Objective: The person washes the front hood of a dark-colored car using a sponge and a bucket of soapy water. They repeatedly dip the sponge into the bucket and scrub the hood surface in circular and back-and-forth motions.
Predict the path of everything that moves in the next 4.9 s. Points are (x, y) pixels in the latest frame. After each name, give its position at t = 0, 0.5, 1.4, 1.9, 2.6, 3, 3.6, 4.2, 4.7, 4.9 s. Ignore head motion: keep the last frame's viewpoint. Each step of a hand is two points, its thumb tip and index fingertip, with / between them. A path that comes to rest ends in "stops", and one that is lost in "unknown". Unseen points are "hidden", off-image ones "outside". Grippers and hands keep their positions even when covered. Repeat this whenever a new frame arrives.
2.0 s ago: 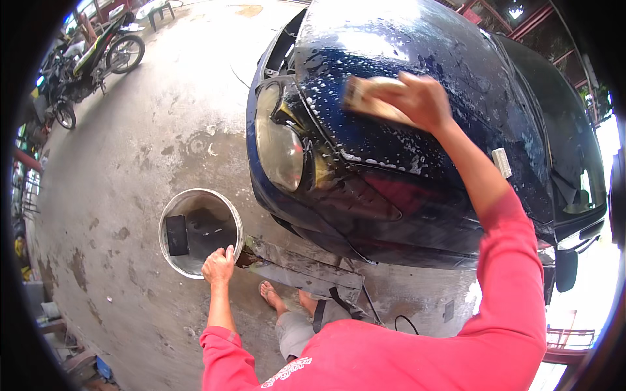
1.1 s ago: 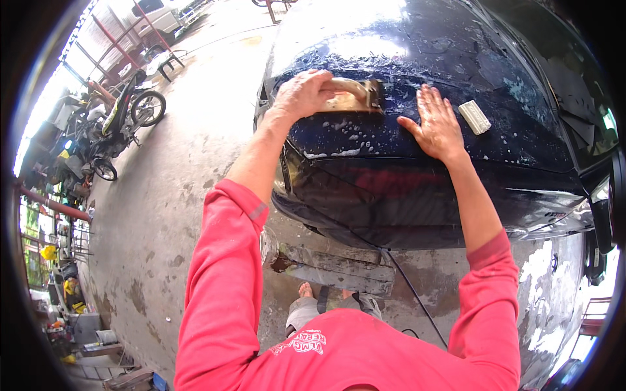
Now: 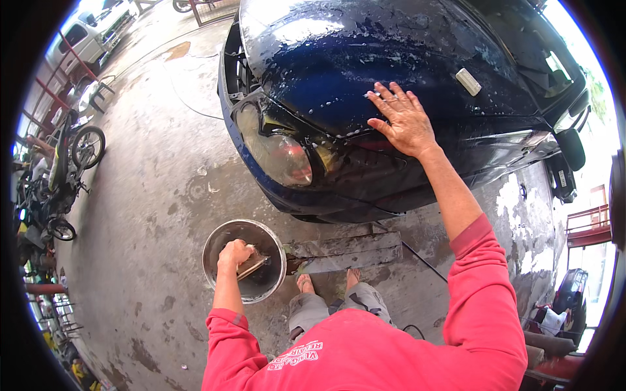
wooden sanding block with handle: (250, 264) (243, 286) (246, 259) (244, 203) (501, 96) (467, 93) (490, 94) (496, 93) (499, 84) (472, 86)
small white ridged block: (468, 82) (468, 82) (468, 82) (462, 83) (526, 119) stops
left hand: (251, 250)/(246, 250) (241, 280)/(232, 278) (250, 249)/(243, 249) (236, 172)/(236, 186) (499, 98)/(491, 89) (469, 97)/(463, 86) (492, 97)/(479, 88) (498, 96)/(494, 90) (506, 87)/(493, 78) (479, 92)/(470, 82)
right hand: (366, 123)/(369, 91) (382, 120)/(385, 85) (389, 127)/(400, 90) (442, 98)/(455, 80) (518, 117)/(529, 121) (511, 122)/(525, 132) stops

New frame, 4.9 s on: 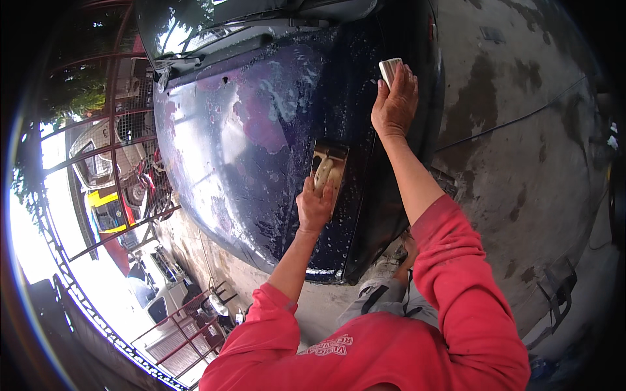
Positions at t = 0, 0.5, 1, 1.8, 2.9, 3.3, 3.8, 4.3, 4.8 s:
wooden sanding block with handle: (326, 179) (324, 173) (341, 144) (339, 148) (324, 153) (319, 227) (317, 214) (322, 206) (302, 203)
small white ridged block: (391, 72) (392, 73) (407, 78) (363, 56) (366, 51) (361, 57) (356, 56) stops
left hand: (334, 175)/(320, 163) (333, 167)/(329, 148) (350, 133)/(334, 129) (355, 148)/(341, 148) (339, 179)/(327, 183) (330, 225)/(318, 219) (327, 213)/(314, 201) (331, 210)/(318, 202) (311, 199)/(300, 186)
right hand: (379, 80)/(400, 62) (380, 81)/(401, 62) (396, 82)/(415, 71) (362, 65)/(366, 38) (366, 57)/(369, 31) (364, 62)/(366, 37) (360, 62)/(361, 37) (358, 64)/(359, 40) (356, 66)/(357, 41)

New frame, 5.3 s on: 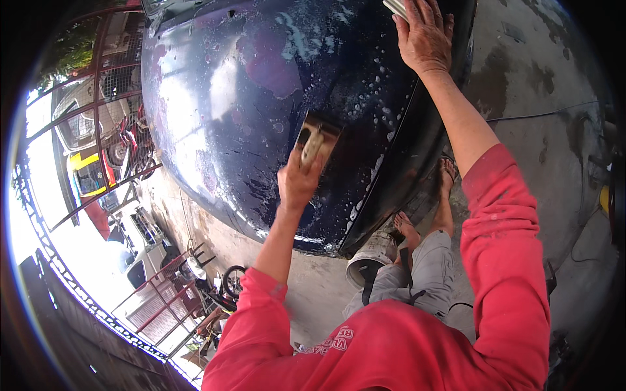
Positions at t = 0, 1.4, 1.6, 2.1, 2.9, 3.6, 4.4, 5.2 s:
wooden sanding block with handle: (314, 149) (348, 104) (325, 196) (320, 201) (335, 147) (339, 175) (354, 119) (332, 190)
small white ridged block: (397, 7) (407, 8) (415, 8) (417, 3) (408, 5) (399, 9) (402, 7) (415, 3)
left hand: (322, 141)/(318, 128) (368, 111)/(348, 97) (340, 200)/(326, 194) (336, 207)/(320, 201) (351, 156)/(334, 153) (351, 178)/(334, 166) (366, 131)/(347, 128) (345, 188)/(330, 186)

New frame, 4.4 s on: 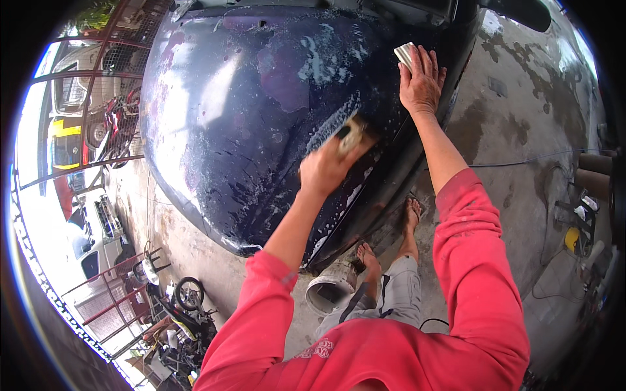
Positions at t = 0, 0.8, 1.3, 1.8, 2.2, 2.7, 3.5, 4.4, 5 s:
wooden sanding block with handle: (345, 144) (312, 205) (306, 263) (306, 238) (329, 221) (361, 180) (311, 221) (279, 220) (310, 199)
small white ridged block: (407, 56) (418, 53) (307, 185) (280, 215) (280, 215) (268, 202) (264, 107) stops
left hand: (355, 155)/(337, 150) (324, 205)/(310, 201) (289, 276)/(301, 270) (307, 250)/(306, 236) (318, 231)/(327, 217) (283, 189)/(278, 189) (329, 282)/(321, 291) (289, 253)/(283, 260) (290, 251)/(283, 258)
right hand: (400, 63)/(411, 43) (408, 60)/(422, 42) (323, 187)/(302, 174) (320, 260)/(302, 243) (335, 230)/(326, 214) (358, 205)/(353, 183) (316, 226)/(302, 215) (287, 226)/(279, 214) (312, 206)/(302, 191)

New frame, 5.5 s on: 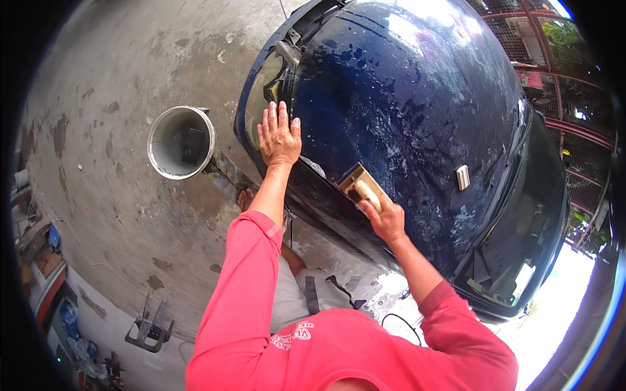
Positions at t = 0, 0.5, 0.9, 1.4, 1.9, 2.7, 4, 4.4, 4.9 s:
wooden sanding block with handle: (365, 193) (380, 194) (340, 127) (340, 118) (345, 138) (381, 193) (326, 123) (375, 190) (350, 178)
left hand: (297, 119)/(281, 102) (290, 119)/(280, 102) (282, 118)/(277, 105) (201, 150)/(206, 156) (257, 154)/(259, 175) (291, 115)/(274, 108) (292, 117)/(273, 111) (296, 117)/(274, 110) (278, 118)/(275, 113)
right hand: (363, 200)/(371, 183) (374, 202)/(382, 186) (341, 136)/(349, 129) (346, 122)/(353, 122) (347, 147)/(361, 148) (378, 197)/(385, 187) (326, 131)/(341, 130) (373, 196)/(381, 191) (345, 184)/(358, 176)

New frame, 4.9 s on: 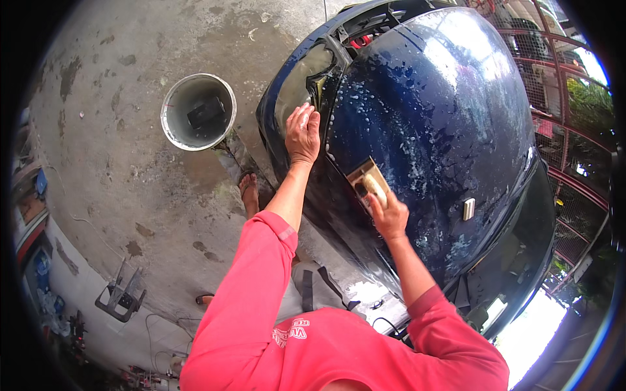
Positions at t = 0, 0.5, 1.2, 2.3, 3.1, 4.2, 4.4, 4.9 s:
wooden sanding block with handle: (373, 189) (382, 198) (373, 131) (356, 119) (193, 128) (198, 106) (191, 107) (167, 97)
left hand: (316, 113)/(312, 107) (321, 114)/(313, 106) (325, 115)/(310, 105) (340, 111)/(357, 96) (198, 122)/(192, 116) (213, 102)/(204, 93) (208, 100)/(198, 92) (166, 80)/(168, 85)
right hand: (368, 194)/(380, 189) (379, 203)/(390, 193) (373, 139)/(382, 138) (355, 212)/(379, 194) (368, 211)/(400, 204) (427, 231)/(434, 219) (426, 219)/(440, 217) (422, 223)/(434, 218)

